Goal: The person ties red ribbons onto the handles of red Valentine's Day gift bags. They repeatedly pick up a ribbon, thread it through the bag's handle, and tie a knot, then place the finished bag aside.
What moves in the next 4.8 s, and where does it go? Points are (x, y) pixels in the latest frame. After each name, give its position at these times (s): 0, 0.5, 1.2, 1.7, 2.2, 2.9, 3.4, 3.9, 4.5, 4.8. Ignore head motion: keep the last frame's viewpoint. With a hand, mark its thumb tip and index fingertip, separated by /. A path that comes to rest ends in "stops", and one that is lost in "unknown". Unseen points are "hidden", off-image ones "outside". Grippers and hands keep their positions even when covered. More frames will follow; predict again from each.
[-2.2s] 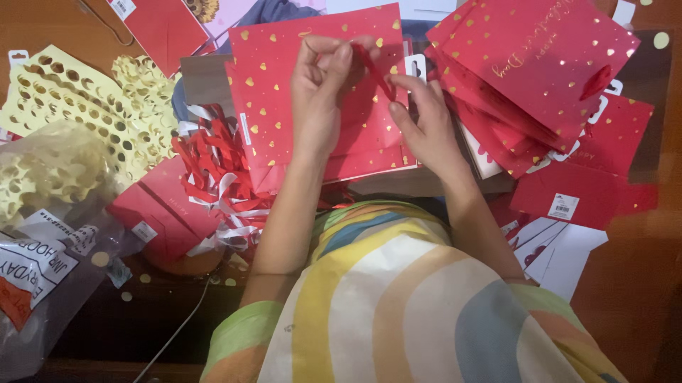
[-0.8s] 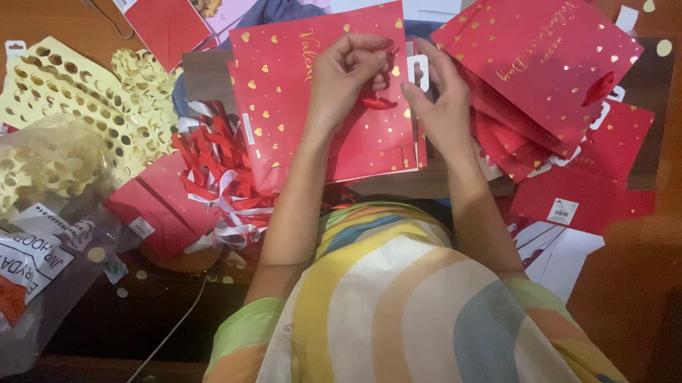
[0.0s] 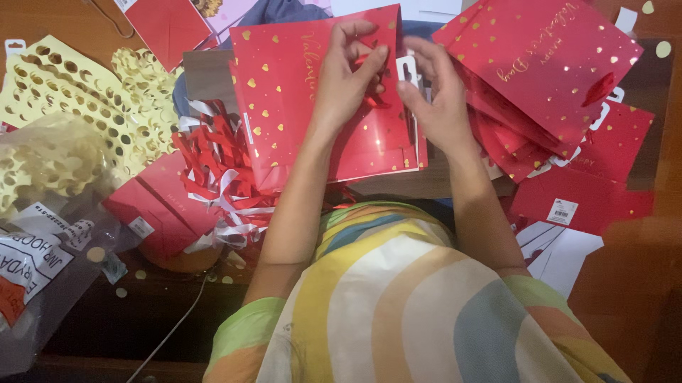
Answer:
red Valentine's gift bag: (320, 94) (321, 97) (324, 98) (324, 97) (321, 92) (323, 89) (309, 59) (333, 66) (336, 70) (357, 63)
red ribbon handle: (370, 85) (369, 86) (377, 80) (390, 85) (386, 81) hidden hidden hidden (398, 83) (423, 84)
left hand: (383, 50)/(372, 32) (358, 51)/(370, 37) (364, 47)/(382, 38) (381, 65)/(383, 49) (399, 98)/(382, 57) (385, 108)/(387, 51) (379, 123)/(389, 63) (378, 128)/(399, 72) (407, 126)/(418, 85) (421, 129)/(425, 115)
right hand: (399, 82)/(409, 41) (399, 75)/(397, 58) (420, 56)/(417, 54) (457, 43)/(448, 41) (458, 43)/(452, 36) (408, 138)/(396, 136) (382, 135)/(369, 99) (378, 118)/(379, 109) (435, 98)/(446, 48) (445, 83)/(456, 62)

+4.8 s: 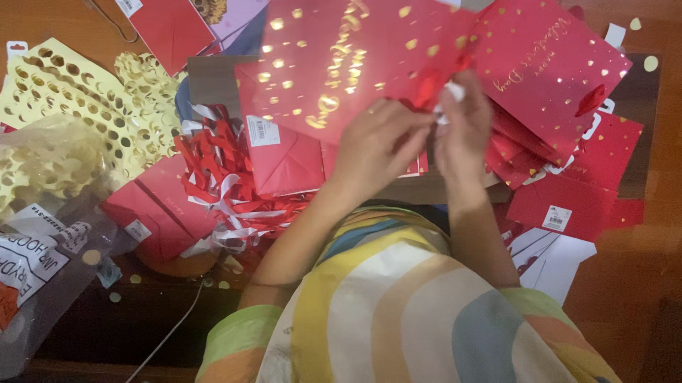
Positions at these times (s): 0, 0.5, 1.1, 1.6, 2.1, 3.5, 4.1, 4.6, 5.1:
red Valentine's gift bag: (362, 66) (516, 69) stops
red ribbon handle: (426, 87) (546, 106) stops
red Valentine's gift bag: (314, 144) (314, 144) (314, 144) (314, 144) (314, 144) (314, 144) (318, 112) (321, 108) (318, 106)
bunch of red ribbons: hidden hidden hidden (384, 135) (398, 135) (418, 162) (400, 183) stops
red ribbon handle: hidden hidden hidden hidden (419, 93) (451, 118) (430, 117) (387, 132) (394, 134)
left hand: (423, 132)/(427, 118) (395, 106)/(401, 91) (381, 104)/(392, 90) (383, 91)/(398, 93) (407, 127)/(416, 114) (426, 158)/(434, 150) (405, 136)/(394, 90) (377, 106)/(375, 75) (377, 106)/(381, 86)
right hand: (445, 88)/(455, 67) (622, 93)/(664, 73) (334, 227)/(329, 221) (419, 129)/(405, 132) (437, 106)/(435, 100) (464, 123)/(469, 106) (427, 100)/(426, 94) (395, 114)/(396, 103) (391, 117)/(393, 114)

